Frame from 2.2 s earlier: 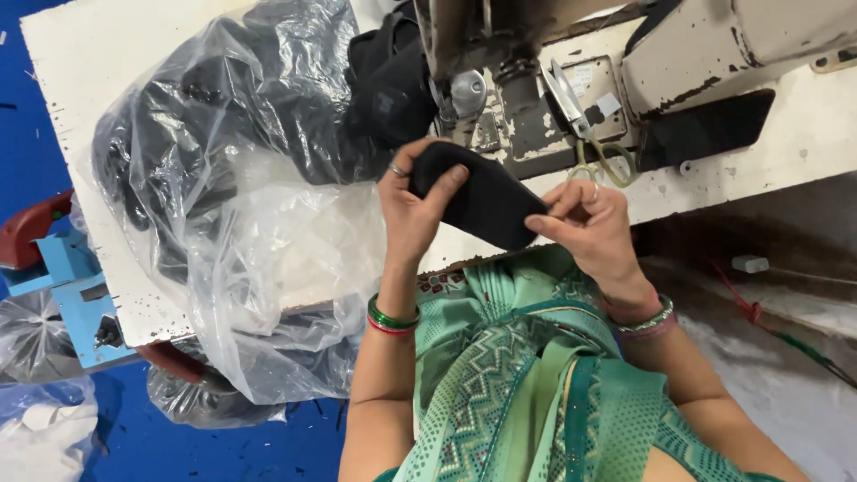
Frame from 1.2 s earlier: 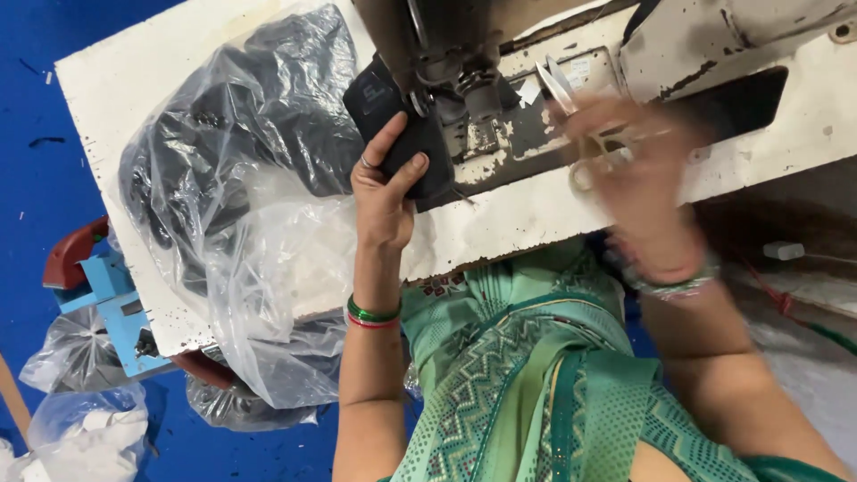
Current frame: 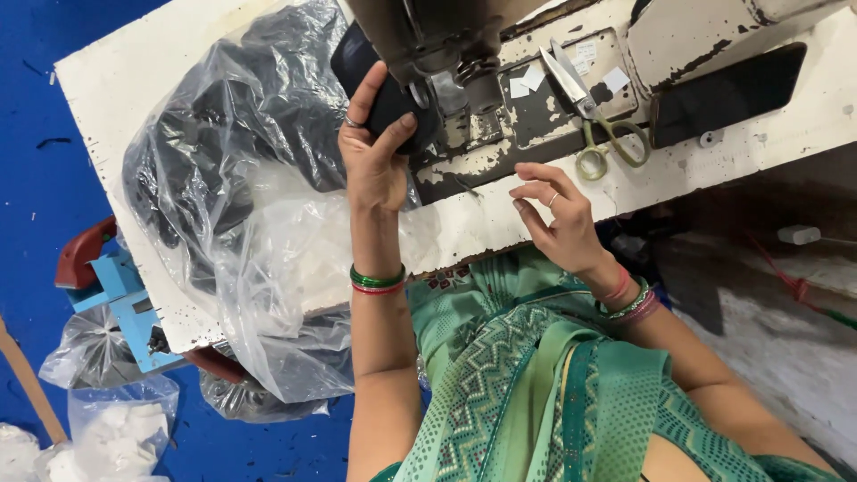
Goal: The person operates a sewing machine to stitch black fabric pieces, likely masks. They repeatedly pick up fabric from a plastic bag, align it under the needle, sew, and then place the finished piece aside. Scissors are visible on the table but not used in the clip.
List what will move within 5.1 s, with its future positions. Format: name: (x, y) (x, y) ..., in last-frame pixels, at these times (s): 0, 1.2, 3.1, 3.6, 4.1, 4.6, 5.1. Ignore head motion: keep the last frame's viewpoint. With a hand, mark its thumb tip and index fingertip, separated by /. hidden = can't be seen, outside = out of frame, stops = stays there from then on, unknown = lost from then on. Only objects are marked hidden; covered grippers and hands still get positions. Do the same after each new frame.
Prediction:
black fabric piece with logo: (383, 88) (385, 114) (407, 124) (364, 79) (383, 82) stops
left hand: (414, 119)/(383, 66) (366, 133)/(313, 117) (420, 143)/(389, 136) (389, 107)/(342, 87) (346, 247)/(355, 244) (257, 248)/(249, 252) (304, 265)/(301, 262)
right hand: (518, 203)/(515, 193) (445, 127)/(467, 123) (500, 110)/(506, 96) (829, 15)/outside (688, 119)/(694, 108) (531, 163)/(526, 156) (400, 270)/(365, 254)

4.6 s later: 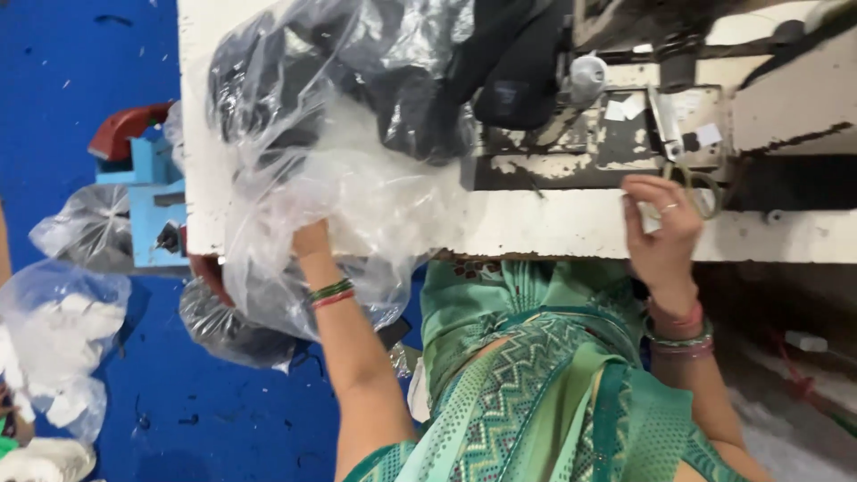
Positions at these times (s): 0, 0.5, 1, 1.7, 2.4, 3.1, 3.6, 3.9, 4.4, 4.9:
black fabric piece with logo: hidden (396, 194) (514, 186) (551, 221) (558, 252) (546, 245) (553, 243) (568, 229) (551, 195) (588, 225)
left hand: (312, 193)/(302, 195) (379, 220)/(374, 216) (489, 223)/(476, 217) (521, 225)/(500, 189) (520, 275)/(521, 261) (516, 256)/(507, 224) (528, 234)/(524, 215) (556, 214)/(544, 185) (517, 192)/(511, 161) (573, 203)/(573, 172)
right hand: (629, 197)/(629, 188) (465, 256)/(444, 228) (571, 234)/(570, 198) (600, 263)/(618, 248) (634, 233)/(620, 231) (620, 274)/(637, 260) (610, 282)/(618, 271) (623, 269)/(635, 262) (627, 206)/(638, 213) (648, 246)/(674, 243)

